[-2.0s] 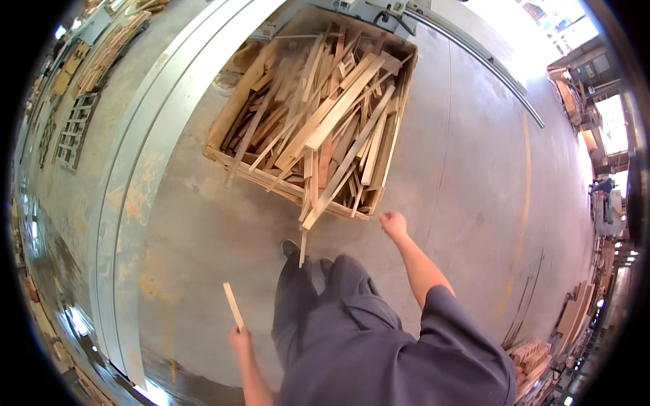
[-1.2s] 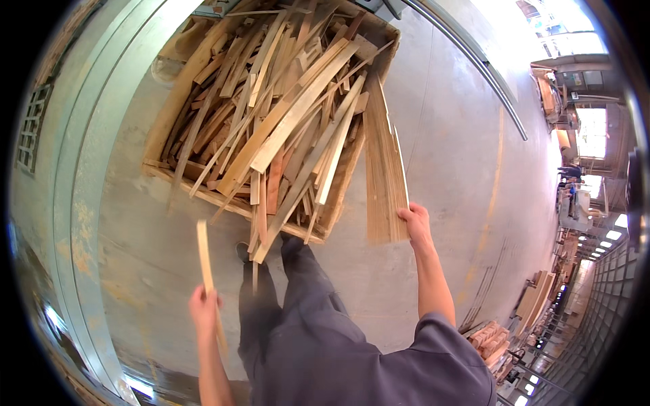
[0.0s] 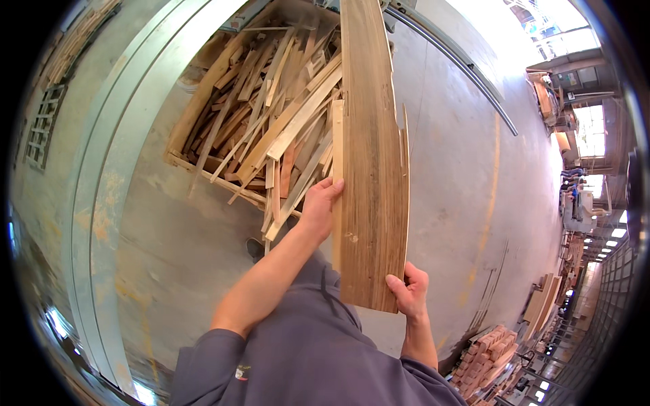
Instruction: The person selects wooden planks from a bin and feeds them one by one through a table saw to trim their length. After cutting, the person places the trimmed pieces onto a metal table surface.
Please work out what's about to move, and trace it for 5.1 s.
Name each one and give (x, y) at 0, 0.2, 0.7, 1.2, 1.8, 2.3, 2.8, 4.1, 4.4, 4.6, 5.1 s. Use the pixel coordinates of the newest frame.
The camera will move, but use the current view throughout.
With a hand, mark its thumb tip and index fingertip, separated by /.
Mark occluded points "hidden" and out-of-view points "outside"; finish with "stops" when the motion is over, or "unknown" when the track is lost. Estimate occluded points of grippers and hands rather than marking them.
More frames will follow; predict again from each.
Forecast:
short pale wooden stick: (337, 183) (325, 172) (327, 170) (349, 170) (348, 182) (341, 186) (344, 193) (366, 209) (353, 211) (347, 211) (232, 191)
wide brown plank with split edge: (373, 147) (360, 137) (371, 133) (399, 135) (404, 138) (404, 138) (419, 135) (447, 135) (420, 156) (406, 163) (348, 154)
left hand: (341, 179)/(350, 177) (328, 174)/(338, 173) (328, 174)/(336, 170) (350, 176)/(354, 171) (350, 189)/(356, 184) (341, 199)/(346, 193) (342, 222)/(344, 198) (359, 237)/(358, 212) (350, 234)/(345, 214) (343, 230)/(339, 214) (243, 200)/(237, 199)
right hand: (389, 277)/(391, 274) (379, 279)/(388, 279) (376, 276)/(376, 264) (391, 282)/(391, 263) (394, 288)/(392, 266) (392, 288)/(391, 268) (387, 285)/(388, 261) (383, 277)/(390, 256) (373, 281)/(383, 263) (365, 278)/(374, 265) (339, 214)/(347, 214)

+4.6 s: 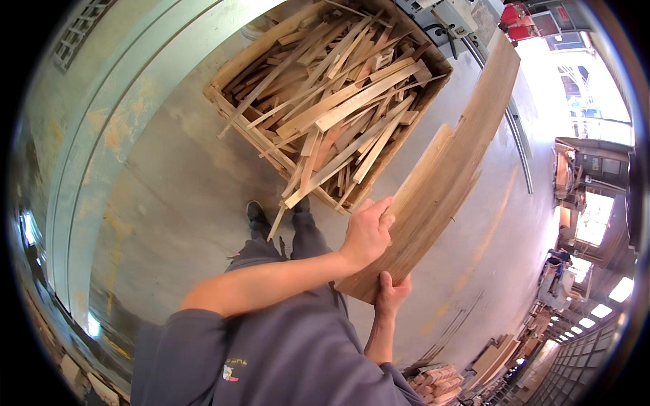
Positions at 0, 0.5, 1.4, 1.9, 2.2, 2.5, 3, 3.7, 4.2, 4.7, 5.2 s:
short pale wooden stick: (398, 200) (271, 143) (286, 153) (319, 155) (321, 167) (327, 174) (345, 291) (309, 315) (144, 334) (163, 381) (119, 368)
wide brown plank with split edge: (447, 178) (385, 150) (392, 139) stops
long notched tan plank: (340, 98) (340, 98) (362, 101) (365, 115) (370, 103) (388, 86) (468, 251) (433, 269) (115, 143) (154, 174) (159, 161)
left hand: (389, 216)/(389, 200) (279, 156)/(272, 153) (298, 146)/(300, 141) (320, 170)/(320, 167) (319, 192)/(317, 182) (312, 218)/(309, 197) (317, 286)/(326, 281) (269, 318)/(268, 319) (163, 343)/(164, 342) (170, 383)/(175, 382) (122, 370)/(125, 369)
right hand: (383, 270)/(393, 260) (363, 203)/(369, 206) (349, 179)/(350, 175) (344, 154)/(341, 147) (332, 171)/(333, 160) (330, 202)/(334, 175) (342, 299)/(350, 278) (282, 334)/(284, 319) (179, 285)/(178, 270) (145, 236)/(150, 232) (129, 228)/(135, 229)

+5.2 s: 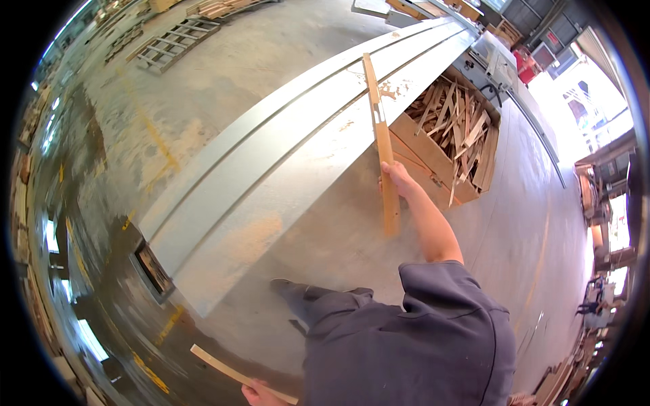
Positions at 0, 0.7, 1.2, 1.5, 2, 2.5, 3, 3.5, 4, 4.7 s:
short pale wooden stick: (242, 379) (121, 338) (89, 261) (80, 209) (118, 126) (196, 61) (264, 24) (340, 5) (394, 0) (434, 14)
long notched tan plank: (382, 137) (327, 170) (321, 180) (307, 169) (292, 158) (398, 126) (425, 111) (434, 88) (444, 49) (431, 22)
left hand: (251, 380)/(254, 380) (129, 346)/(131, 348) (89, 273)/(90, 272) (78, 227)/(80, 228) (113, 138)/(112, 142) (187, 68)/(186, 70) (257, 29)/(257, 29) (331, 4)/(331, 5) (392, 1)/(391, 0) (433, 13)/(434, 12)
right hand: (383, 163)/(383, 167) (296, 204)/(299, 201) (281, 220)/(289, 220) (256, 227)/(278, 207) (220, 207)/(246, 189) (334, 107)/(363, 111) (386, 98)/(410, 104) (402, 72)/(421, 78) (421, 39)/(433, 43) (426, 20)/(435, 24)

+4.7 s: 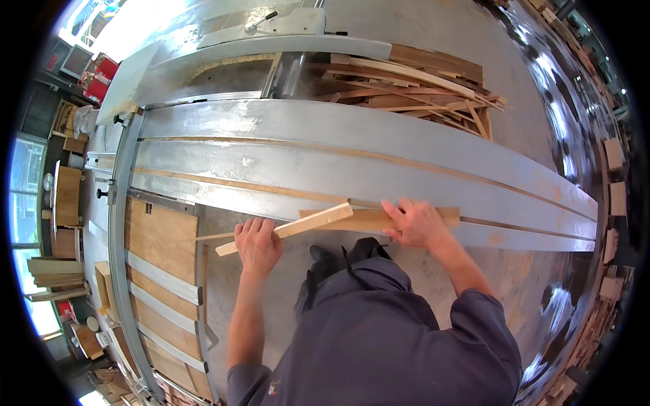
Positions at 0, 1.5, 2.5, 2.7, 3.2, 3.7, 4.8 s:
short pale wooden stick: (284, 230) (323, 168) (322, 173) stops
long notched tan plank: (330, 220) (346, 133) stops
thin pale wood strip: hidden (391, 93) (370, 111) (371, 111) (381, 116) (389, 128) (376, 123)
left hand: (272, 234)/(271, 233) (325, 176)/(325, 161) (331, 175)/(325, 171) stops
right hand: (387, 233)/(387, 205) (409, 122)/(410, 116) (405, 114)/(403, 110) (408, 113)/(407, 109) (424, 118)/(423, 115) (396, 143)/(394, 142) (409, 132)/(406, 127)

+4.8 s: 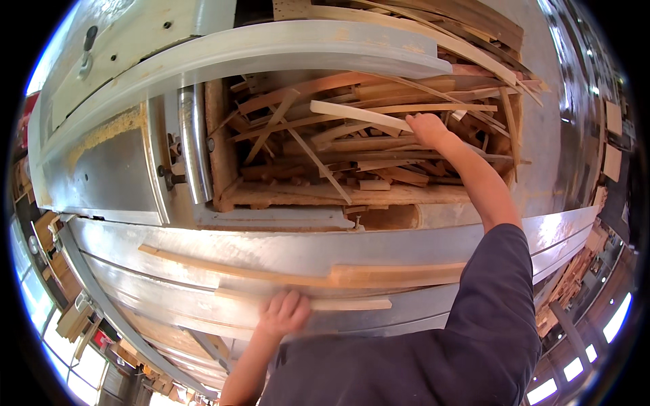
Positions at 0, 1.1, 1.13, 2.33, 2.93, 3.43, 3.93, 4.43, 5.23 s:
short pale wooden stick: (303, 302) (98, 234) (93, 227) (88, 237) (93, 127) (104, 140) (119, 212) (68, 217) (89, 189)
saw rip fence with lever: (137, 51) (137, 51) (137, 51) (137, 51) (167, 45) (154, 73) (166, 127) (163, 117) (173, 120)
left hand: (308, 303)/(303, 299) (102, 235)/(99, 233) (97, 228)/(94, 226) (96, 246)/(86, 229) (94, 124)/(93, 108) (105, 143)/(104, 141) (121, 208)/(118, 207) (71, 212)/(70, 210) (76, 207)/(74, 195)
right hand: (418, 134)/(414, 123) (242, 237)/(232, 234) (227, 231)/(216, 226) (273, 47)/(276, 32) outside (293, 6)/(298, 5) (294, 70)/(300, 69) (301, 62)/(305, 46) (304, 58)/(310, 37)

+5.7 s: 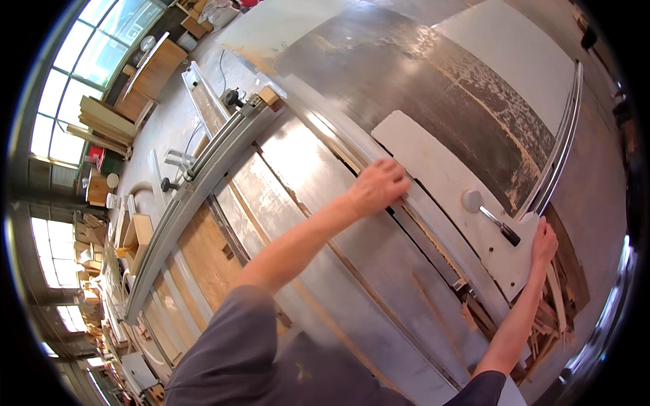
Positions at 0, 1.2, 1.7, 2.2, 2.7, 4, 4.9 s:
short pale wooden stick: (350, 162) hidden hidden hidden hidden hidden (442, 110)
saw rip fence with lever: (447, 208) (436, 217) stops
left hand: (398, 198)/(402, 184) (396, 220)/(408, 213) (390, 218)/(401, 210) (349, 184)/(350, 169) (347, 176)/(350, 167) (300, 164)/(297, 158) (445, 192)/(440, 187)
right hand: (543, 218)/(541, 228) (436, 317)/(443, 324) (432, 318)/(435, 317) (435, 315)/(438, 316) (435, 316)/(439, 316) (408, 310)/(414, 310) (530, 294)/(530, 298)

